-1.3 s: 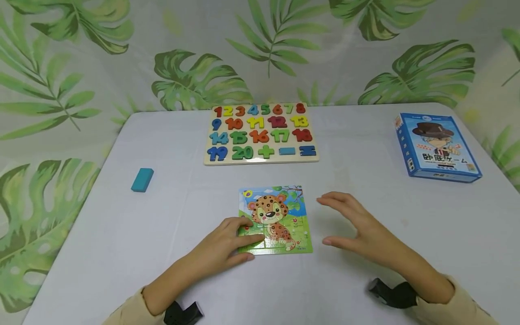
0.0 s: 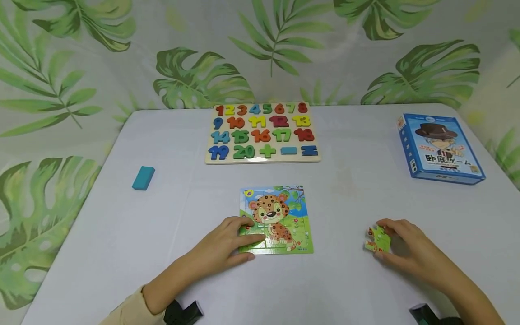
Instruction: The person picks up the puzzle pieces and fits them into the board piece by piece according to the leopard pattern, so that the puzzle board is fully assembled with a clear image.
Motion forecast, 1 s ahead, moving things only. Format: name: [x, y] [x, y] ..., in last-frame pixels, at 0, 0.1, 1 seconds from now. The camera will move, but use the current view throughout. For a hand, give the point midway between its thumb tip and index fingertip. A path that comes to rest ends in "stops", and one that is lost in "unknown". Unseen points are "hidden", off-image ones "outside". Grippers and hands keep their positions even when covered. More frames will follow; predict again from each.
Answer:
green jigsaw puzzle piece: [378, 239] [373, 235] [297, 235]
left hand: [263, 246] [264, 246] [286, 256]
right hand: [377, 237] [371, 233] [297, 232]

